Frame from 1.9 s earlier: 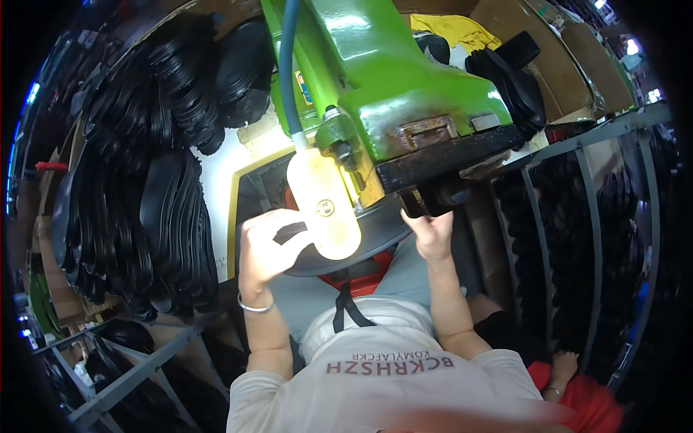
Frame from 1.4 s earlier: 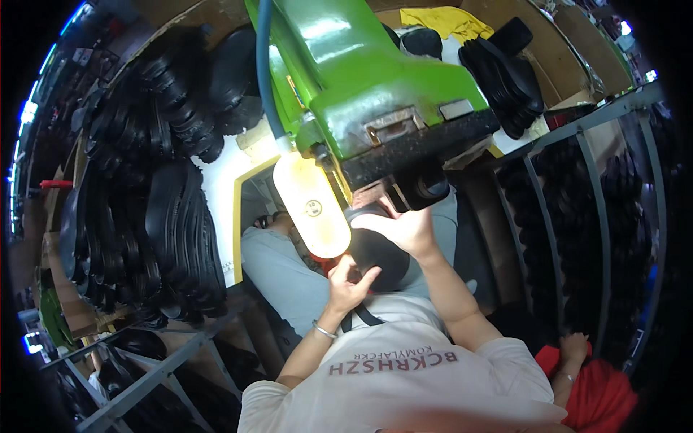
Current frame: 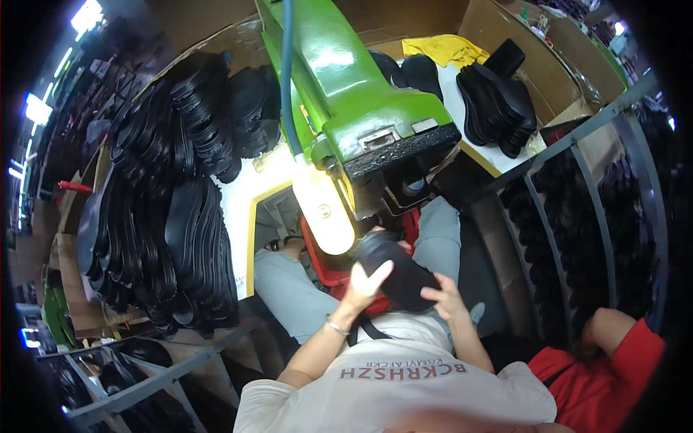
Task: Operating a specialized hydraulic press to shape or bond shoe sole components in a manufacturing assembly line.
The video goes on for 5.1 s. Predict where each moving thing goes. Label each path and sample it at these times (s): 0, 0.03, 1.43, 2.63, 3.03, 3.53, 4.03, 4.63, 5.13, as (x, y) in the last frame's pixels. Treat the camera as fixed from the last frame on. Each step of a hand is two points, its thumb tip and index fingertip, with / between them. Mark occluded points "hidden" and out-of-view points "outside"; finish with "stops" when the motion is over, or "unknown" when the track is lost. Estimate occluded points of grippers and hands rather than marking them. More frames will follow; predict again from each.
black shoe sole: (396, 273) (402, 270) (348, 263) (407, 262) (408, 237) (418, 252) (421, 253) (397, 243) (349, 271)
left hand: (386, 267)/(381, 246) (401, 262)/(396, 243) (316, 286)/(310, 276) (377, 241)/(372, 234) (367, 252)/(355, 239) (394, 225)/(390, 230) (379, 238)/(343, 214) (356, 248)/(346, 237) (318, 287)/(310, 284)
right hand: (419, 293)/(414, 277) (419, 299)/(415, 282) (381, 224)/(389, 203) (430, 295)/(430, 280) (460, 213)/(463, 202) (427, 277)/(423, 267) (456, 263)/(458, 251) (456, 215)/(456, 207) (374, 241)/(377, 219)

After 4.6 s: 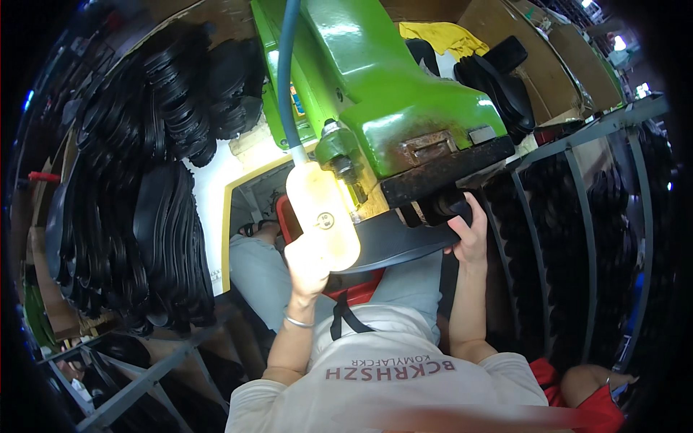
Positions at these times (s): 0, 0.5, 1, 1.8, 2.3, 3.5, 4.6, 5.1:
black shoe sole: (388, 240) (334, 268) (403, 224) (375, 261) (405, 253) (377, 257) (334, 255) (400, 227)
left hand: (342, 244)/(332, 232) (299, 283)/(290, 280) (371, 232)/(362, 219) (370, 242)/(366, 226) (371, 240)/(358, 223) (366, 229)/(361, 221) (283, 275)/(270, 268) (355, 244)/(346, 223)
right hand: (451, 213)/(450, 203) (362, 238)/(366, 214) (464, 187)/(462, 181) (375, 227)/(383, 213) (439, 262)/(444, 256) (374, 292)/(371, 269) (392, 235)/(393, 220) (466, 194)/(465, 189)

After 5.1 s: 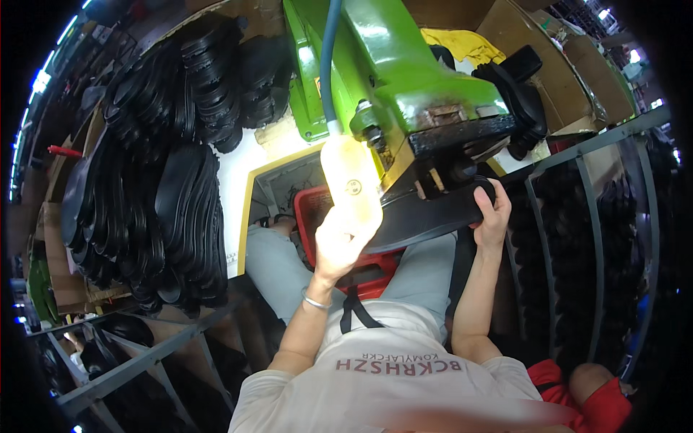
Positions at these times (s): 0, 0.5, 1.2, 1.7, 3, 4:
black shoe sole: (417, 218) (325, 246) (396, 223) (360, 240) (416, 230) (419, 243)
left hand: (373, 231)/(366, 211) (282, 247)/(276, 232) (392, 232)/(380, 220) (354, 230)/(341, 222) (367, 231)/(366, 221) (378, 252)/(356, 258)
right hand: (480, 190)/(479, 186) (375, 247)/(372, 236) (434, 212)/(433, 208) (408, 213)/(408, 208) (448, 234)/(465, 222) (456, 230)/(466, 212)

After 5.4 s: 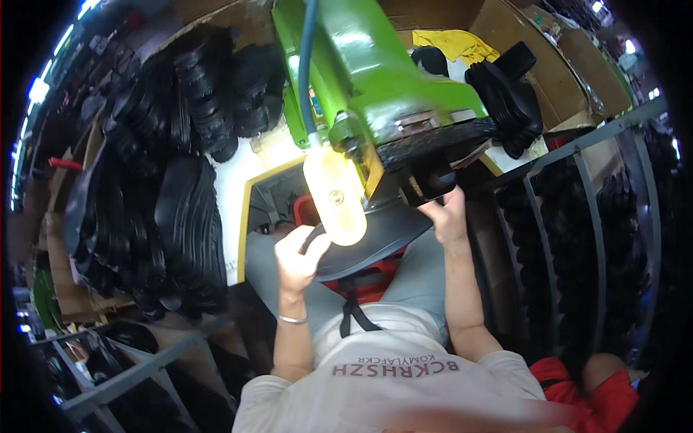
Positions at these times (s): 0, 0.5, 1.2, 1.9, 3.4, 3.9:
black shoe sole: (374, 235) (457, 103) (424, 60) stops
black shoe sole: (200, 50) (200, 50) (190, 60) (397, 247) (376, 259) (415, 251)
left hand: (325, 238)/(324, 237) (231, 162)/(233, 159) (178, 79)/(160, 83) (398, 232)/(394, 229) (375, 231)/(371, 218) (380, 247)/(369, 224)
right hand: (415, 198)/(418, 186) (479, 153)/(476, 135) (398, 188)/(401, 179) (396, 286)/(393, 261) (393, 227)/(401, 207) (463, 269)/(465, 254)

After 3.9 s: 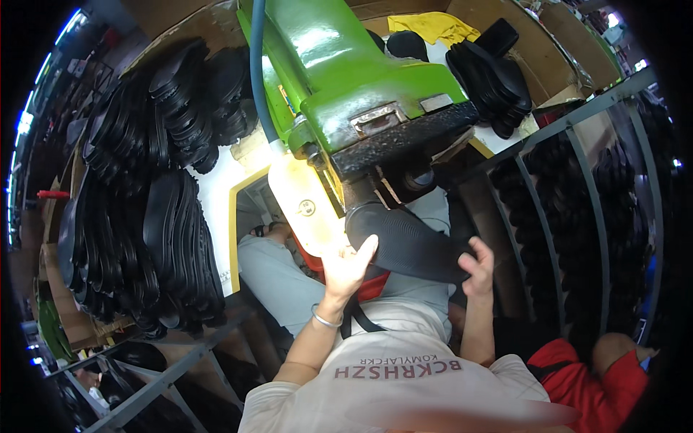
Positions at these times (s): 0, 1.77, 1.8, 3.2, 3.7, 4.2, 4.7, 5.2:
black shoe sole: (409, 245) (362, 249) (365, 244) (351, 233) (376, 221) (442, 75) (409, 41) (409, 41)
black shoe sole: (230, 76) (230, 76) (230, 76) (230, 76) (230, 76) (225, 74) (221, 72) (257, 213)
left hand: (372, 243)/(359, 220) (364, 243)/(356, 226) (369, 234)/(361, 218) (306, 253)/(293, 237) (337, 249)/(325, 233) (334, 221)/(330, 206) (240, 85)/(221, 76) (270, 272)/(275, 261)
right hand: (460, 259)/(462, 244) (377, 226)/(394, 206) (383, 230)/(398, 207) (402, 207)/(409, 192) (429, 201)/(435, 187) (434, 103)/(450, 85) (415, 130)/(427, 115) (367, 234)/(354, 223)

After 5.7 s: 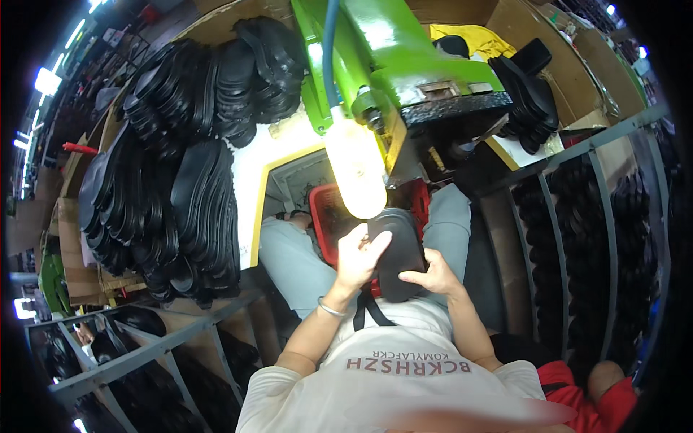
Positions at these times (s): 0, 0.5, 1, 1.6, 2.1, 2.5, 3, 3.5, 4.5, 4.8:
black shoe sole: (396, 252) (431, 242) (413, 212) (390, 243) (432, 236) (423, 213) (362, 238) (450, 219) (448, 43) (448, 43)
black shoe sole: (271, 43) (271, 43) (271, 43) (271, 43) (271, 43) (271, 43) (271, 43) (264, 48) (249, 57) (318, 227)
left hand: (389, 236)/(389, 225) (398, 220)/(394, 217) (359, 218)/(353, 199) (389, 226)/(387, 210) (394, 228)/(388, 213) (377, 224)/(369, 210) (321, 267)/(310, 263) (389, 253)/(385, 232) (249, 85)/(235, 89) (284, 220)/(274, 217)
right hand: (402, 278)/(398, 257) (454, 286)/(448, 256) (473, 197)/(472, 186) (397, 208)/(402, 185) (477, 269)/(476, 254) (477, 173)/(475, 163) (388, 215)/(398, 180) (465, 182)/(472, 170) (398, 190)/(400, 183) (385, 237)/(390, 194)

